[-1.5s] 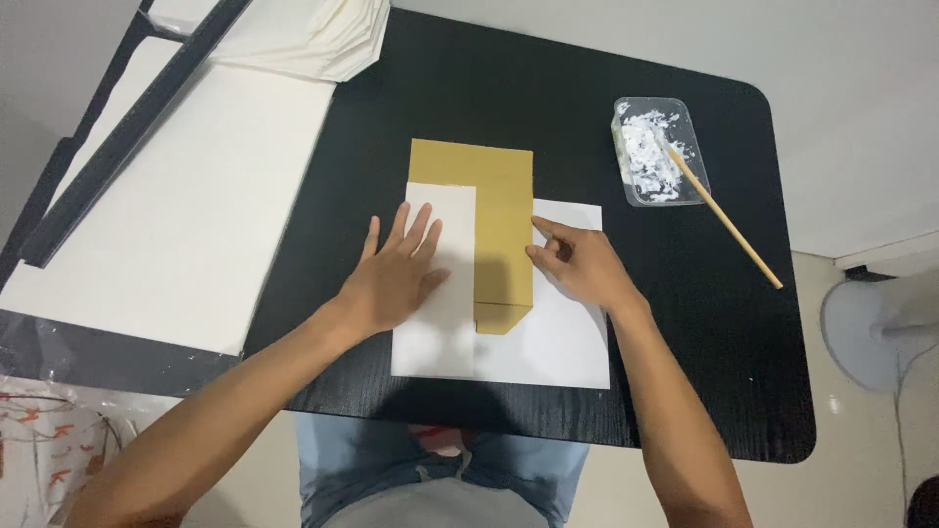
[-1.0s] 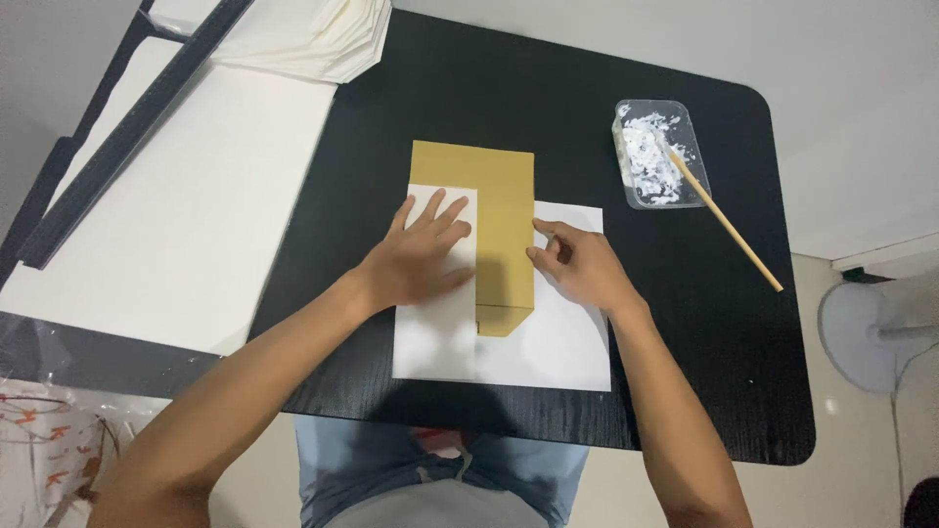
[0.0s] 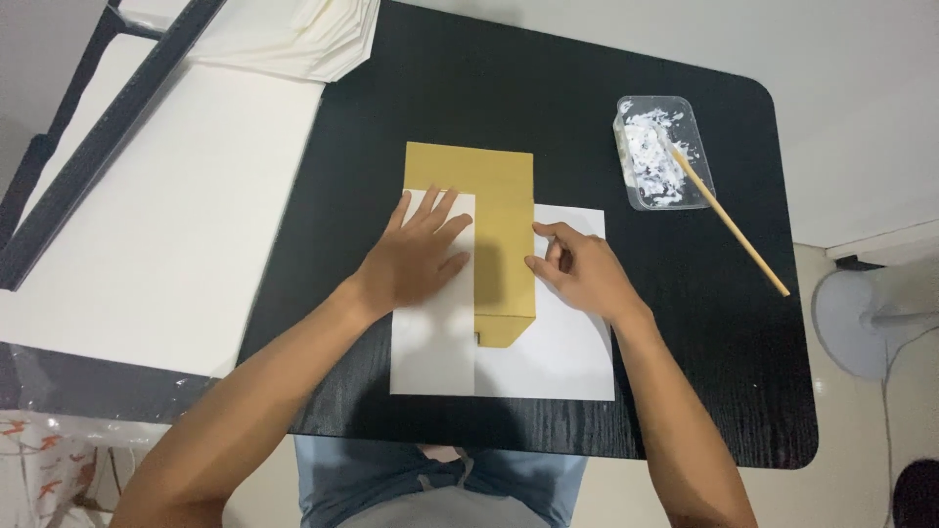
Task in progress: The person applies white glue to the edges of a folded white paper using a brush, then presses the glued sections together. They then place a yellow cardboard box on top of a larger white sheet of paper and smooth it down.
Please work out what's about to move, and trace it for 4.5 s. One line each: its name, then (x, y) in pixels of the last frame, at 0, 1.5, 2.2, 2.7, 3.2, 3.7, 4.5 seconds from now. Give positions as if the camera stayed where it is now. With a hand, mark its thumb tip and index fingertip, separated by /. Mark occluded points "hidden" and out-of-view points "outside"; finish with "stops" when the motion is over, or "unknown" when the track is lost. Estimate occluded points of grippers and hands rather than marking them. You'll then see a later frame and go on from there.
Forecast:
left hand: (470, 255)/(472, 221) (478, 249)/(466, 224) (381, 322)/(401, 302) (393, 384)/(376, 384) (389, 348)/(390, 336) (346, 401)/(394, 380) (366, 411)/(383, 394)
right hand: (532, 261)/(536, 235) (502, 274)/(461, 254) (494, 277)/(457, 253) (494, 278)/(457, 253) stops

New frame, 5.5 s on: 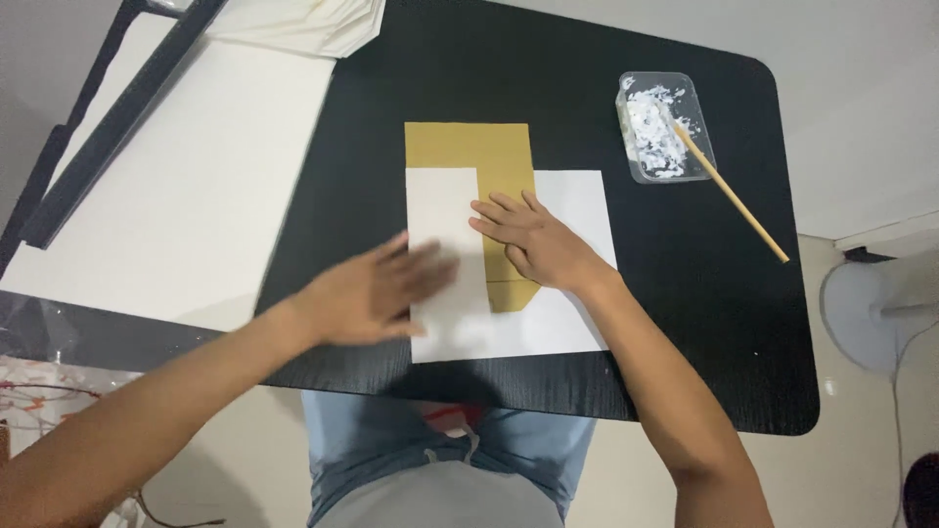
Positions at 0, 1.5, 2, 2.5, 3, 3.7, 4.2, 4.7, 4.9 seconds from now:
white paper sheet: (509, 264) (518, 255) (491, 261) (476, 262) stops
left hand: (429, 339)/(448, 281) (449, 243)/(455, 235) (450, 239)/(450, 237) (452, 241)/(449, 239) (451, 243)/(451, 236) (452, 244)/(469, 232) (455, 244)/(462, 211) (456, 243)/(473, 206) (454, 242)/(480, 211)
right hand: (509, 241)/(469, 222) (589, 225)/(635, 183) (530, 241)/(539, 252) (471, 266)/(483, 280) (466, 268)/(480, 282) (467, 270)/(477, 271) (483, 255)/(482, 252) stops

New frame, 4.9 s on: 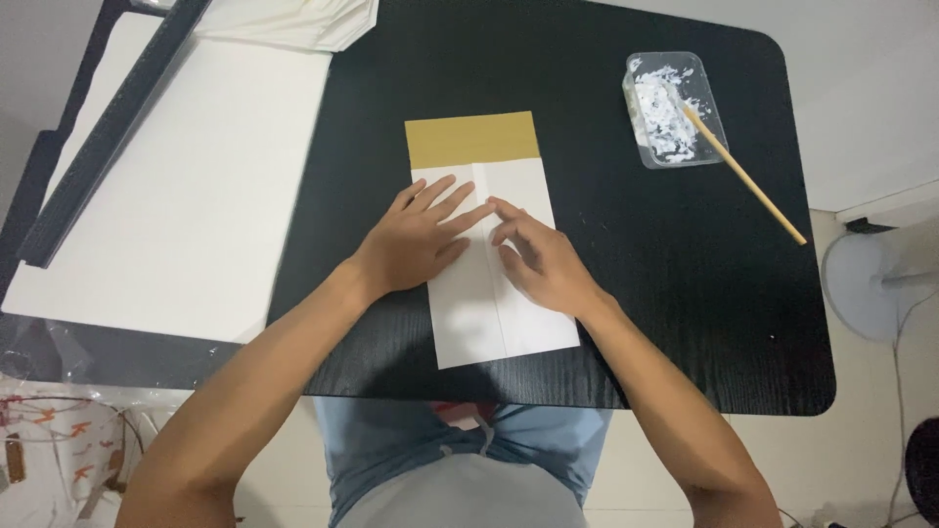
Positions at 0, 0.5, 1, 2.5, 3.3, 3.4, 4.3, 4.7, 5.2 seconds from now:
white paper sheet: (491, 260) (490, 258) (491, 258) (492, 261) (490, 258) (491, 259) (492, 261) (494, 268) (470, 283)
yellow cardboard template: (481, 201) (481, 201) (481, 201) (481, 201) (481, 201) (481, 201) (481, 201) (479, 213) (444, 226)
left hand: (465, 240)/(491, 207) (464, 243)/(484, 216) (465, 244)/(484, 217) (462, 245)/(481, 218) (385, 301)/(428, 290) (384, 332)/(429, 324) (467, 235)/(481, 223) (471, 240)/(481, 233) (445, 270)/(454, 253)
right hand: (502, 252)/(497, 248) (545, 209)/(541, 185) (552, 276)/(595, 214) (487, 214)/(475, 182) (478, 217)/(471, 181) (477, 217)/(470, 183) (495, 209)/(488, 163) (518, 204)/(523, 147) (471, 329)/(472, 251)

